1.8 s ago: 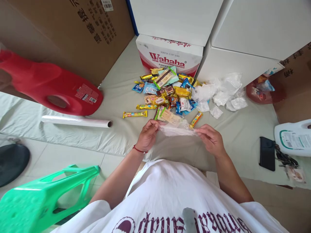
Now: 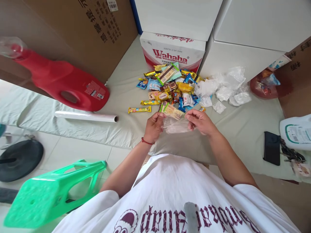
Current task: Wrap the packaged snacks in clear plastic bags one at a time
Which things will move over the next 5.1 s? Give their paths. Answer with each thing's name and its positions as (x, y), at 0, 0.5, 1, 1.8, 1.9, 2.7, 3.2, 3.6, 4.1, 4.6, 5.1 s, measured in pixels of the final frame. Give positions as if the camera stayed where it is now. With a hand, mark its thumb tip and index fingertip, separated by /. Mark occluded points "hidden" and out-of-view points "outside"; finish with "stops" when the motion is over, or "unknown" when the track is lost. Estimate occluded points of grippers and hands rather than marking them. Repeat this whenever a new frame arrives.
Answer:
clear plastic wrap sheet: (176, 125) (195, 120) (194, 118) (183, 129) (180, 129) (178, 127) (176, 128) (175, 132) (193, 140) (210, 147) (192, 134)
left hand: (164, 113)/(165, 117) (167, 115)/(176, 119) (194, 126)/(186, 119) (164, 118)/(166, 125) (162, 118)/(166, 124) (153, 118)/(160, 124) (148, 117)/(154, 121) (149, 126)/(157, 126) (174, 132)/(180, 139) (189, 127)/(188, 131) (184, 123)/(179, 126)
right hand: (186, 116)/(187, 117) (188, 114)/(189, 121) (184, 123)/(187, 124) (201, 128)/(199, 128) (202, 129)/(197, 126) (200, 121)/(195, 123) (198, 135)/(197, 129) (202, 126)/(191, 130) (200, 127)/(199, 132) (211, 127)/(208, 129) (202, 125)/(202, 127)

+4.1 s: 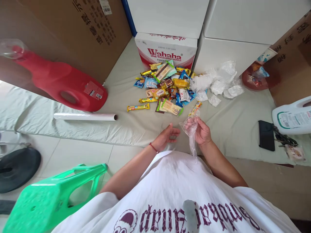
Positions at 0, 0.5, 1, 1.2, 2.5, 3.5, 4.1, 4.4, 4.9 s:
clear plastic wrap sheet: (191, 131) (207, 136) (190, 125) (184, 127) (181, 123) (177, 125) (180, 127) (179, 121) (183, 122)
left hand: (173, 124)/(179, 132) (186, 119)/(186, 123) (181, 115)/(176, 120) (173, 112)/(170, 117) (165, 111)/(162, 116) (150, 114)/(159, 120) (175, 117)/(179, 121) (171, 116)/(170, 119) (171, 118)/(167, 120)
right hand: (197, 117)/(196, 123) (206, 117)/(204, 120) (198, 116)/(199, 119) (198, 117)/(196, 116) (187, 130)/(191, 116) (205, 124)/(204, 127) (194, 123)/(188, 119) (187, 113)/(184, 118) (202, 108)/(193, 109)

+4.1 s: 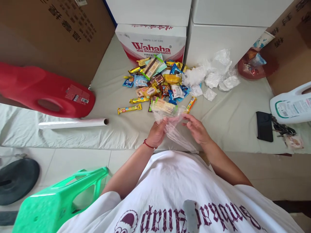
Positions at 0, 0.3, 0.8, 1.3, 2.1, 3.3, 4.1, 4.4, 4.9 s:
clear plastic wrap sheet: (174, 127) (172, 120) (173, 121) (166, 122) (178, 130) (175, 128) (170, 132) (166, 134) (167, 127)
green-edged cracker packets: (162, 106) (162, 106) (162, 106) (162, 106) (162, 106) (162, 106) (157, 115) (155, 117) (188, 97)
left hand: (167, 117)/(173, 120) (163, 116)/(163, 119) (162, 119)/(160, 120) (155, 113)/(153, 117) (147, 135)/(150, 135) (145, 128)/(145, 129) (159, 129)/(154, 118) (156, 126)/(153, 117) (158, 127)/(157, 118)
right hand: (188, 122)/(182, 117) (180, 112)/(178, 116) (195, 105)/(187, 106) (183, 118)/(186, 120) (205, 129)/(198, 132) (187, 91)/(184, 91) (167, 112)/(168, 110) (156, 114)/(164, 111) (199, 92)/(204, 92)

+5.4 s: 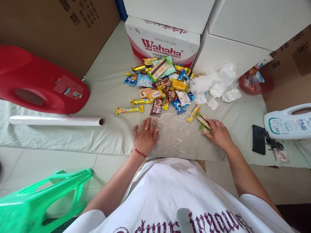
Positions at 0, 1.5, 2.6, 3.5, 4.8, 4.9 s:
clear plastic wrap sheet: (173, 135) (161, 145) (151, 145) (151, 148) (146, 139) (148, 138)
green-edged cracker packets: (205, 125) (159, 129) (149, 131) (153, 135) stops
left hand: (157, 129)/(156, 119) (140, 127)/(137, 120) (128, 136)/(120, 129) (125, 155)/(128, 155) (129, 146)/(137, 134) (132, 143)/(144, 130)
right hand: (202, 131)/(206, 121) (160, 135)/(161, 124) (151, 138)/(153, 127) (177, 152)/(176, 152) (150, 124)/(145, 115) (151, 116)/(146, 111)

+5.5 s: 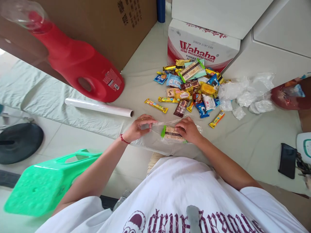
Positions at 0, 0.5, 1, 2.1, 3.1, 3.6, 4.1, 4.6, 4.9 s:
clear plastic wrap sheet: (173, 133) (175, 132) (176, 132) (179, 137) (189, 131) (294, 100) (310, 93) (308, 99) (308, 99)
green-edged cracker packets: (173, 133) (174, 133) (176, 133) (175, 136) (190, 131) (296, 100) outside (308, 99) (308, 99)
clear plastic wrap sheet: (239, 113) (239, 113) (239, 113) (239, 113) (239, 113) (239, 113) (239, 113) (236, 111) (217, 122)
left hand: (153, 129)/(157, 123) (172, 159)/(181, 156) (163, 126)/(161, 118) (168, 131)/(171, 132) (195, 152)/(202, 149) (168, 137)/(170, 136) (166, 139)/(169, 137) (169, 139)/(171, 139) (208, 135)/(202, 128)
right hand: (175, 128)/(174, 128) (176, 125)/(172, 124) (177, 118)/(174, 108) (172, 146)/(166, 142) (204, 136)/(195, 134) outside/(295, 104) (306, 88)/(290, 89) (236, 112)/(237, 114) (220, 126)/(218, 126)

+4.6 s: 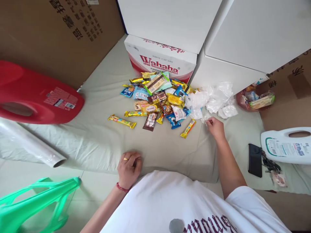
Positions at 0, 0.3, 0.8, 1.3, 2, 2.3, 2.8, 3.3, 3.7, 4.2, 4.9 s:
clear plastic wrap sheet: (206, 119) (183, 134) (172, 141) (173, 153) (185, 153) (181, 155) (170, 152) (174, 159) (175, 154) (174, 152) (179, 152)
left hand: (137, 158)/(140, 158) (171, 152)/(168, 143) (160, 140)/(157, 142) (158, 147)/(155, 148) (178, 137)/(175, 139) (166, 139)/(159, 144) (132, 145)/(125, 145) (190, 145)/(184, 145) (175, 129)/(173, 133) (176, 132)/(175, 135) (178, 142)/(174, 141)
right hand: (205, 120)/(207, 122) (185, 140)/(185, 138) (182, 147)/(184, 139) (186, 138)/(185, 139) (195, 149)/(192, 149) (208, 144)/(206, 144) (192, 143)/(191, 143) (195, 149)/(192, 148) (192, 131)/(193, 130) (186, 133)/(186, 135) (176, 142)/(174, 138)

